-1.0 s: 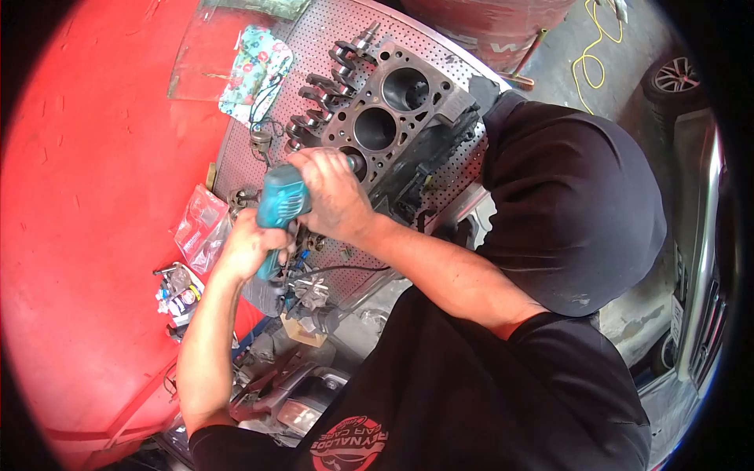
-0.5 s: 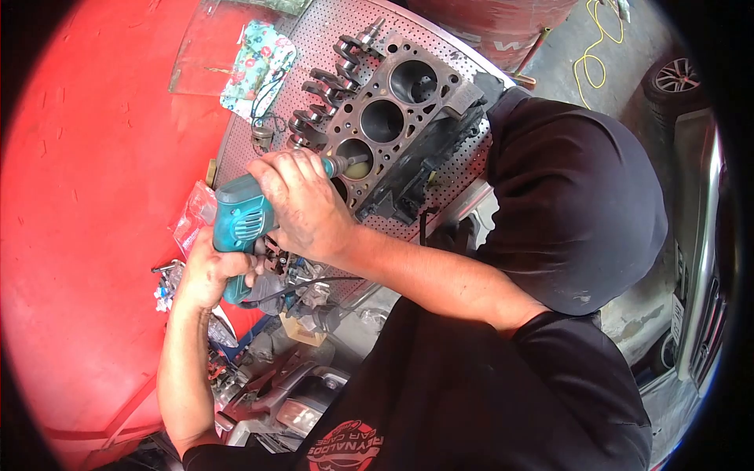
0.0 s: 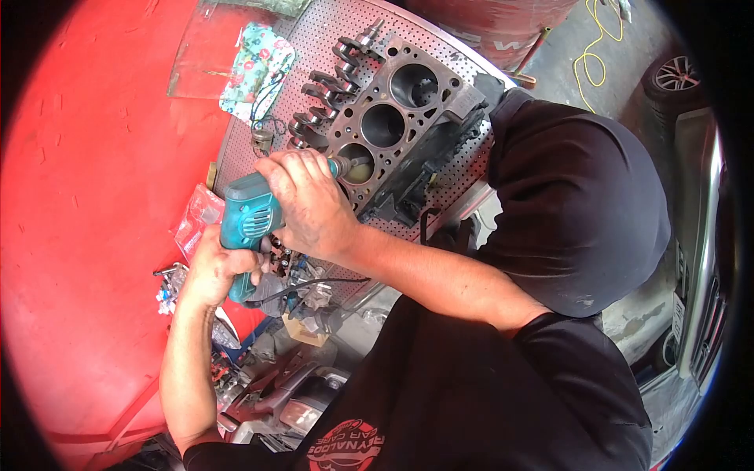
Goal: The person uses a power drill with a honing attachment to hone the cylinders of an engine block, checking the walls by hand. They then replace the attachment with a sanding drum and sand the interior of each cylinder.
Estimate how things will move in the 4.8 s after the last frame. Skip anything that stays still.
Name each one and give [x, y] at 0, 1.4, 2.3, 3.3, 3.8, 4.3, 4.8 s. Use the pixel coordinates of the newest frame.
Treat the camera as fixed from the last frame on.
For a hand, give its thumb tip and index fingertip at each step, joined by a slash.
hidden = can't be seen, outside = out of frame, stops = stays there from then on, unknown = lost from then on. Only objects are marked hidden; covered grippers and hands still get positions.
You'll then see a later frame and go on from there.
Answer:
teal power drill with honing attachment: [252, 212] [300, 191] [252, 225] [252, 218] [248, 224] [236, 226] [246, 219]
left hand: [254, 265]/[266, 246] [305, 230]/[311, 220] [258, 277]/[267, 256] [258, 272]/[266, 250] [254, 278]/[264, 259] [245, 279]/[254, 256] [252, 270]/[263, 254]
right hand: [273, 220]/[260, 160] [316, 198]/[314, 147] [279, 235]/[259, 171] [280, 220]/[259, 163] [276, 234]/[256, 172] [267, 229]/[243, 167] [274, 225]/[252, 164]

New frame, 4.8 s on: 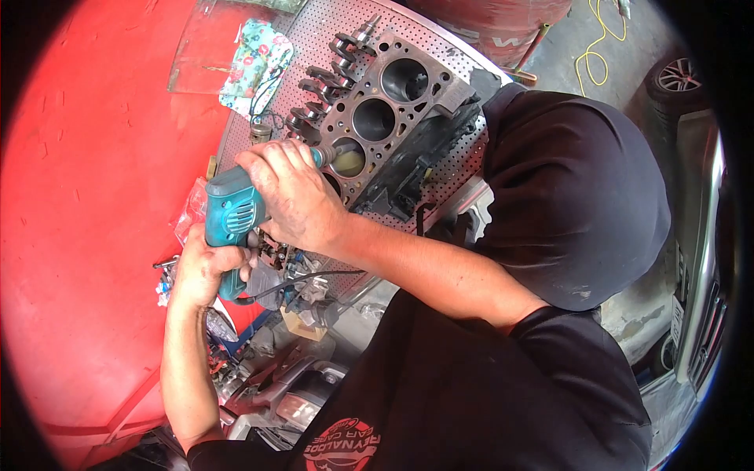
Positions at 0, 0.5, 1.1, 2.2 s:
teal power drill with honing attachment: [237, 208] [246, 207] [251, 208] [307, 176]
left hand: [242, 257]/[252, 242] [248, 257]/[259, 240] [255, 258]/[263, 242] [308, 212]/[313, 207]
right hand: [264, 215]/[243, 156] [268, 221]/[252, 156] [277, 215]/[259, 159] [320, 190]/[316, 136]

